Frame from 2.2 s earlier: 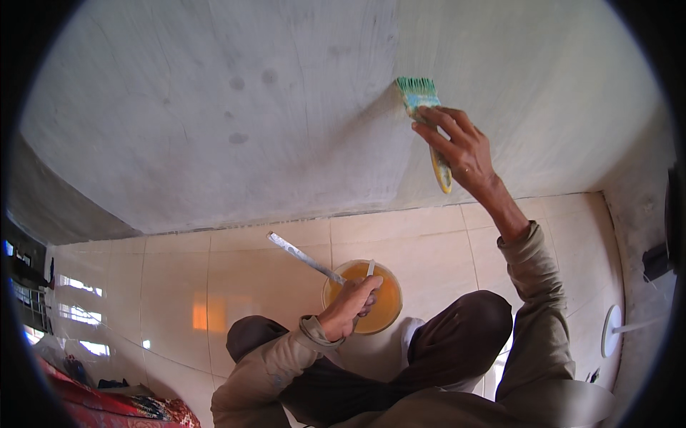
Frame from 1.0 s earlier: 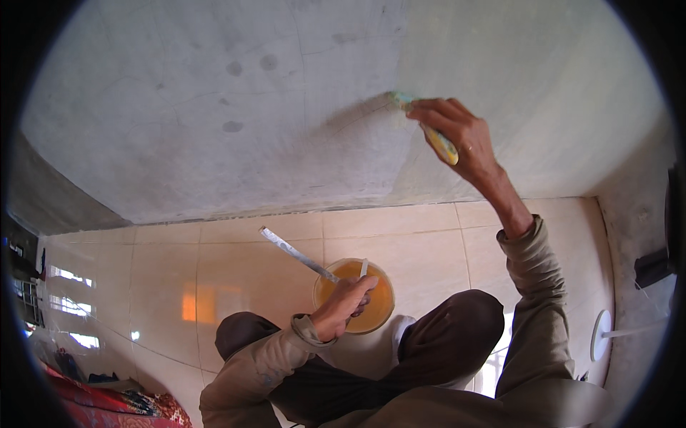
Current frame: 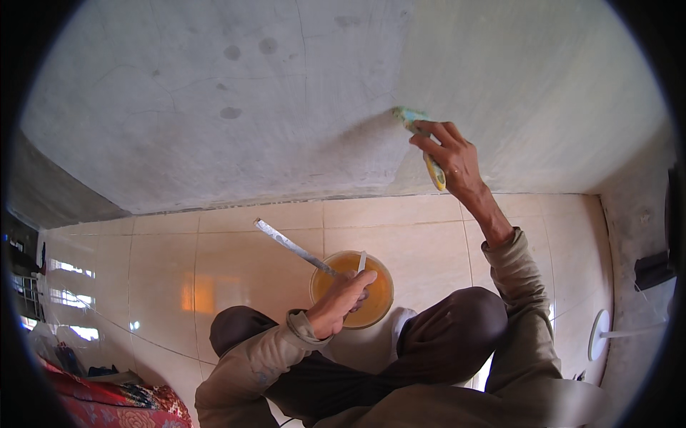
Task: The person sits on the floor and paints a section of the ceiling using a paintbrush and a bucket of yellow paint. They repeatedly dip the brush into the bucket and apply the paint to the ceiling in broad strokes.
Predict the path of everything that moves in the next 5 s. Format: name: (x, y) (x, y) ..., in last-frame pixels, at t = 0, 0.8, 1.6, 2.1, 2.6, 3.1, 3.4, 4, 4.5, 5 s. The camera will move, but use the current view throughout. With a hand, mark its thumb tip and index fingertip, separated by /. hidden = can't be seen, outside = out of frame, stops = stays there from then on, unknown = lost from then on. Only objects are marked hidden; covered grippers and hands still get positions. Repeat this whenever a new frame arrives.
green and yellow paintbrush: (421, 134) (437, 118) (411, 164) (402, 182) (420, 147) (394, 210) (389, 209) (390, 204) (396, 189) (399, 189)
right hand: (428, 155)/(416, 143) (443, 142)/(431, 130) (416, 180)/(409, 173) (404, 201)/(399, 195) (421, 174)/(414, 164) (398, 221)/(392, 217) (395, 219)/(388, 216) (394, 218)/(389, 214) (394, 208)/(393, 204) (402, 203)/(396, 198)

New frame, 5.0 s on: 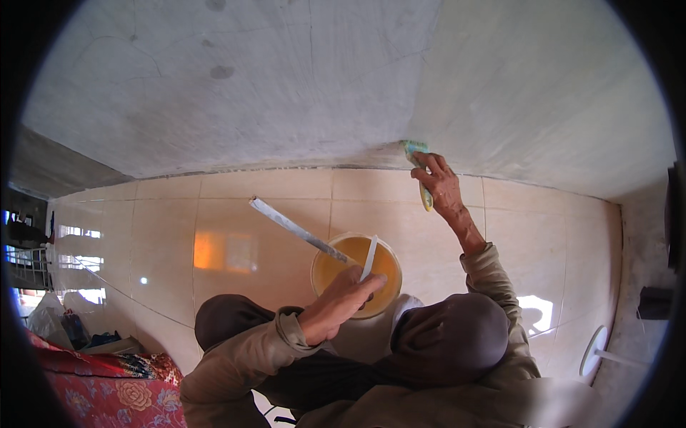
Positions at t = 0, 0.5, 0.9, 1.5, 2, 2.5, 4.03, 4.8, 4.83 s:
green and yellow paintbrush: (420, 166) (411, 177) (408, 183) (454, 142) (423, 180) (531, 25) hidden (421, 223) (417, 223)
left hand: (382, 274)/(368, 290) (382, 274)/(369, 288) (384, 275)/(369, 293) (382, 275)/(366, 290) (383, 276)/(365, 292) (391, 272)/(377, 288) (388, 273)/(372, 292) (366, 237)/(372, 253) (367, 234)/(373, 250)
right hand: (422, 181)/(417, 176) (414, 196)/(410, 191) (413, 197)/(407, 191) (451, 168)/(447, 160) (426, 194)/(421, 189) (538, 47)/(531, 34) unknown

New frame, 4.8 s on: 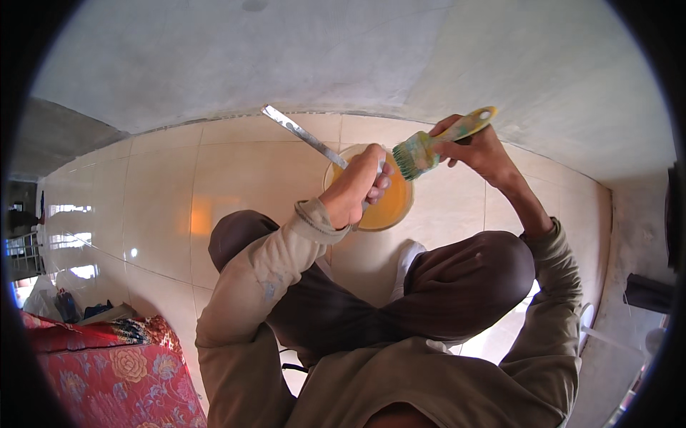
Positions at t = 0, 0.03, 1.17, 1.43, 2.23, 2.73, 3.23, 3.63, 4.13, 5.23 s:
green and yellow paintbrush: (437, 143) (433, 144) (391, 148) (384, 149) (407, 162) (419, 141) (403, 114) (409, 109) (410, 104) (394, 134)
bucket of yellow paint with stirring stick: (370, 188) (370, 186) (359, 173) (360, 173) (348, 170) (310, 173) (300, 171) stops
left hand: (383, 152)/(388, 172) (383, 150)/(389, 169) (352, 124)/(371, 141) (352, 120)/(374, 142) (335, 116)/(354, 139) (298, 132)/(301, 151) (294, 140)/(297, 157) stops
right hand: (438, 147)/(436, 137) (432, 149)/(431, 139) (374, 169)/(368, 163) (383, 160)/(380, 152) (427, 152)/(411, 155) (425, 147)/(423, 141) (405, 128)/(401, 123) (413, 129)/(408, 121) (413, 120)/(408, 112) (397, 147)/(392, 141)

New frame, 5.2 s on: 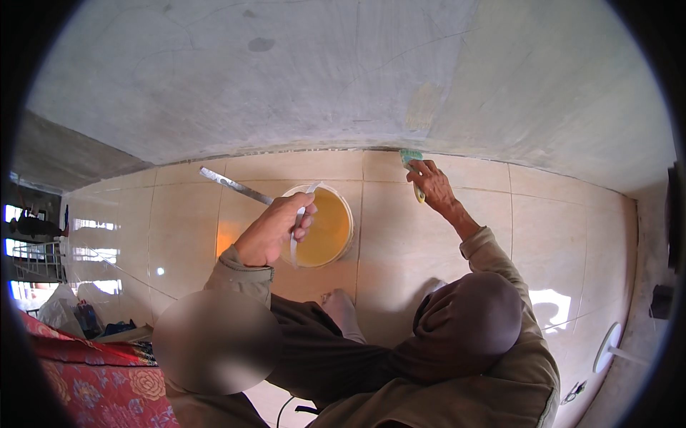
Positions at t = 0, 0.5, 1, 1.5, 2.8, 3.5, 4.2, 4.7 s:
green and yellow paintbrush: (414, 170) (412, 165) (415, 161) (421, 147) (475, 34) (483, 65) (476, 88) (429, 160)
right hand: (418, 183)/(412, 178) (415, 181)/(410, 175) (418, 176)/(411, 169) (425, 164)/(417, 156) (475, 71)/(465, 60) (486, 101)/(477, 89) (481, 116)/(472, 106) (433, 176)/(428, 170)

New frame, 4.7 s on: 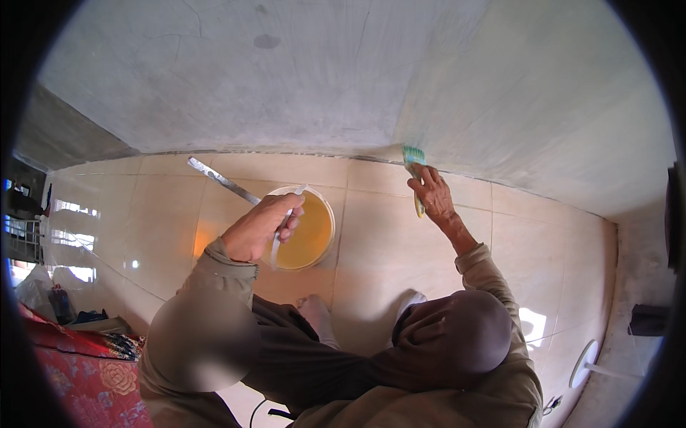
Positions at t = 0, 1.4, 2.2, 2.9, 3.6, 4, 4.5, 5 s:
green and yellow paintbrush: (415, 173) (381, 175) (413, 167) (404, 178) (414, 171) (440, 117) (465, 57) outside
right hand: (418, 190)/(413, 184) (384, 190)/(379, 184) (412, 186)/(408, 180) (407, 193)/(401, 185) (420, 185)/(411, 177) (448, 136)/(437, 128) (469, 86)/(456, 74) outside

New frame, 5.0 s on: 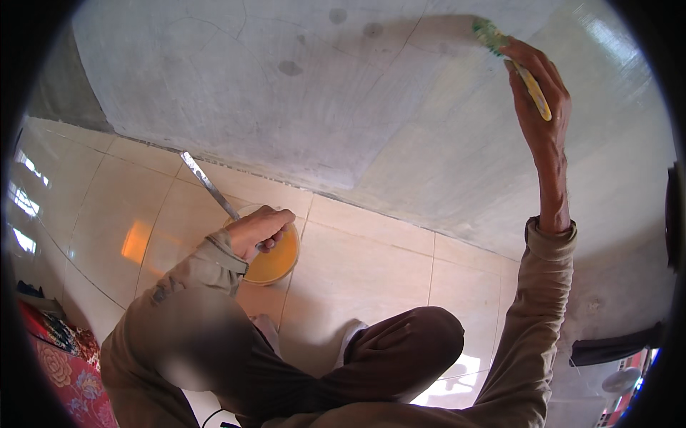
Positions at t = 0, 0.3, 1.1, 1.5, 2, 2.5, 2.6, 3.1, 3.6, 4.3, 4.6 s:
green and yellow paintbrush: (510, 58) (442, 118) (469, 129) (492, 120) (414, 172) (517, 50) (531, 40) (478, 124) (485, 127) (502, 92) (409, 164)
bucket of yellow paint with stirring stick: (262, 247) (264, 245) (273, 248) (276, 252) (272, 252) (271, 252) (275, 253) (275, 251) (273, 252) stops
right hand: (506, 73)/(502, 56) (441, 143)/(433, 131) (464, 152)/(459, 136) (490, 133)/(493, 115) (415, 191)/(409, 175) (512, 69)/(515, 42) (514, 63)/(516, 38) (476, 136)/(474, 115) (477, 147)/(474, 130) (488, 114)/(484, 93) (409, 184)/(407, 173)

